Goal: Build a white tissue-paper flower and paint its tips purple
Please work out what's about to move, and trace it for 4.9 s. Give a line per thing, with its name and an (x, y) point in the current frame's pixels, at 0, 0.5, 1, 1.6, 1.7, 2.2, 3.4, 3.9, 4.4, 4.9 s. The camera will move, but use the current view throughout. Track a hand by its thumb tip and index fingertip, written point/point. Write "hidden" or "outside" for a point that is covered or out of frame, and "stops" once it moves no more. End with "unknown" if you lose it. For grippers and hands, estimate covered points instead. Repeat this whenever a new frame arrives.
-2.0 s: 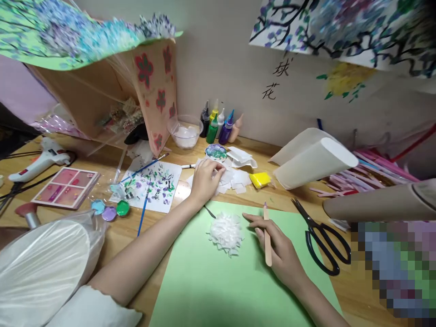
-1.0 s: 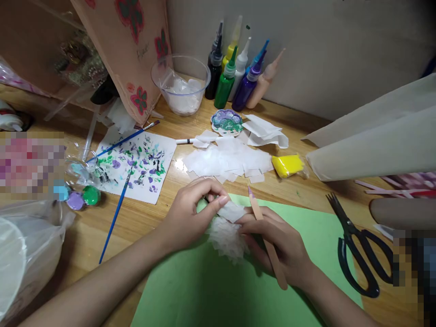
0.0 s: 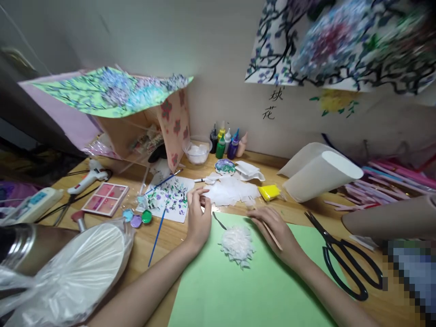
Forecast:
wooden craft stick: (272, 235) (254, 230) stops
strip of small paint pots: (137, 218) (137, 218) (137, 218) (138, 219) (139, 217) (157, 207) (174, 205) stops
lidded bowl in a plastic bag: (85, 263) (85, 263) (85, 263) (98, 268) (99, 267) (99, 269) (98, 266) (97, 268) (93, 279) (89, 278)
crumpled white tissue: (249, 171) (249, 171) (249, 171) (249, 171) (249, 171) (249, 171) (249, 171) (248, 167) (131, 221) (129, 222)
left hand: (208, 198)/(210, 191) (219, 205)/(222, 203) (209, 239)/(213, 236) (115, 282)/(94, 234) (120, 279)/(101, 226) (113, 276)/(109, 227) (110, 278)/(109, 221) (101, 288)/(113, 225) (88, 311)/(105, 233) (87, 306)/(104, 227)
right hand: (255, 221)/(246, 217) (193, 219)/(185, 228) (150, 214)/(158, 220) (158, 194)/(158, 202) (159, 192)/(159, 199) (177, 184)/(177, 190) (222, 193)/(219, 188) (257, 163)/(255, 162) (141, 214)/(136, 221) (128, 224)/(125, 229)

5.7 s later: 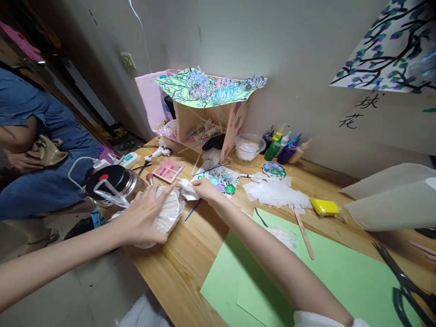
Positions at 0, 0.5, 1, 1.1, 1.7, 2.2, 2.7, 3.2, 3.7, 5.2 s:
blue paintbrush: (193, 210) (193, 210) (193, 210) (193, 210) (193, 210) (211, 194) (210, 200) (265, 183) (264, 185) (356, 257)
crumpled white tissue: (187, 189) (187, 189) (191, 187) (192, 186) (330, 189) (339, 199) stops
left hand: (161, 231)/(176, 184) (163, 230)/(176, 184) (164, 228)/(175, 184) (165, 226)/(175, 184) (242, 210)/(242, 206) (205, 200)/(201, 201) (200, 215)/(200, 221) (221, 199)/(223, 205) (235, 215)/(236, 224) (254, 230)/(257, 225)

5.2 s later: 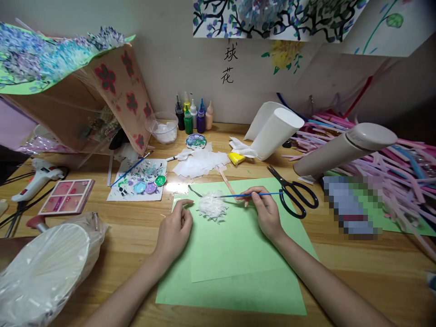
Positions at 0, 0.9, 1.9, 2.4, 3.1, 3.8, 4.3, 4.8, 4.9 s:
blue paintbrush: (249, 194) (170, 184) (235, 195) (236, 196) (209, 186) (155, 187) (236, 199) (241, 198) (246, 195)
left hand: (189, 212)/(192, 205) (189, 216)/(194, 217) stops
right hand: (253, 194)/(246, 195) (173, 183)/(166, 184) (241, 190)/(238, 193) (239, 191)/(237, 195) (217, 181)/(210, 186) (169, 179)/(164, 187) (243, 190)/(240, 199) (249, 190)/(245, 197) (253, 188)/(249, 195)

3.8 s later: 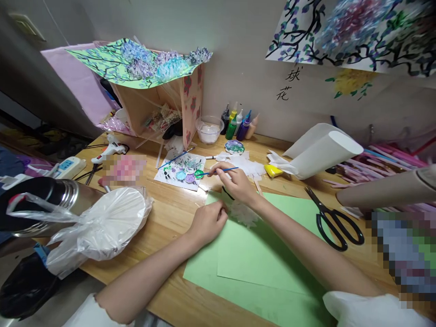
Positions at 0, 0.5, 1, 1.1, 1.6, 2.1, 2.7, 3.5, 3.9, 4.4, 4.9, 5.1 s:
blue paintbrush: (218, 172) (279, 204) (282, 204) (287, 203) (287, 202) (278, 205) (227, 183) (216, 179) (286, 192) (303, 214) (287, 203) (289, 204)
left hand: (222, 211)/(226, 213) (223, 209)/(227, 211) (223, 209)/(226, 211) (223, 209)/(226, 212) (222, 208)/(227, 211) (223, 208)/(226, 211) (222, 209)/(225, 213) (222, 210)/(224, 213) (222, 209)/(226, 212) (299, 228)/(309, 207) (286, 209)/(295, 208) (288, 211)/(297, 209)
right hand: (219, 170)/(212, 176) (285, 199)/(280, 207) (290, 200)/(284, 207) (294, 199)/(288, 205) (295, 196)/(286, 201) (286, 199)/(272, 204) (226, 185)/(213, 183) (213, 179)/(202, 180) (290, 186)/(279, 191) (285, 212)/(279, 220) (373, 226)/(401, 223) (387, 235)/(396, 223)

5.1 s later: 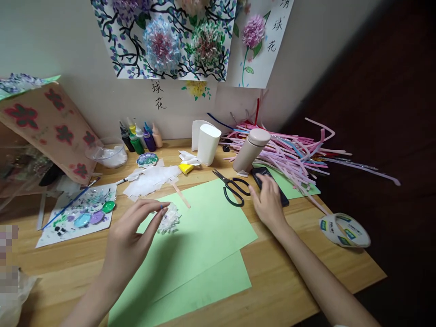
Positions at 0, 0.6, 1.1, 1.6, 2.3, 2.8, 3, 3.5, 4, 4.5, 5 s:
blue paintbrush: (162, 209) (176, 202) (178, 195) (105, 206) (121, 192) (169, 188) (163, 198) (160, 188) (86, 211) (117, 189) (182, 194)
left hand: (164, 215)/(169, 210) (129, 220)/(140, 209) (107, 231)/(124, 233) (103, 237)/(115, 247) (109, 236)/(119, 245) (125, 235)/(132, 246) (125, 235)/(132, 246) (123, 237)/(131, 247) (120, 239)/(127, 248) (120, 238)/(127, 249) (122, 234)/(127, 247)
right hand: (249, 188)/(253, 177) (168, 205)/(167, 215) (174, 194)/(173, 201) (95, 211)/(97, 217) (113, 195)/(110, 205) (162, 188)/(164, 197) (159, 194)/(161, 202) (153, 182)/(153, 191) (76, 215)/(74, 224) (113, 190)/(110, 199) (178, 192)/(177, 200)

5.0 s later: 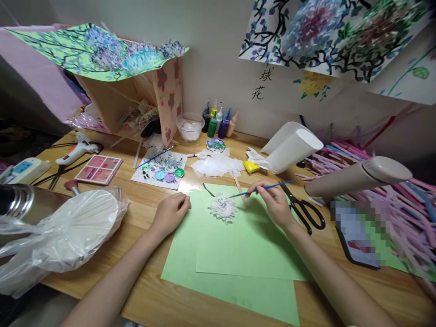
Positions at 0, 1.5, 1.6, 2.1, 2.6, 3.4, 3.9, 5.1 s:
blue paintbrush: (258, 190) (198, 173) (211, 167) (255, 194) (258, 198) (253, 197) (191, 182) (196, 173)
left hand: (189, 198)/(188, 210) (176, 194)/(180, 193) (179, 196)/(185, 196) (198, 212)/(202, 214) stops
right hand: (256, 187)/(247, 193) (197, 172)/(189, 175) (210, 168)/(201, 170) (251, 191)/(246, 196) (249, 196)/(245, 200) (246, 195)/(240, 198) (186, 183)/(177, 184) (196, 171)/(187, 174)

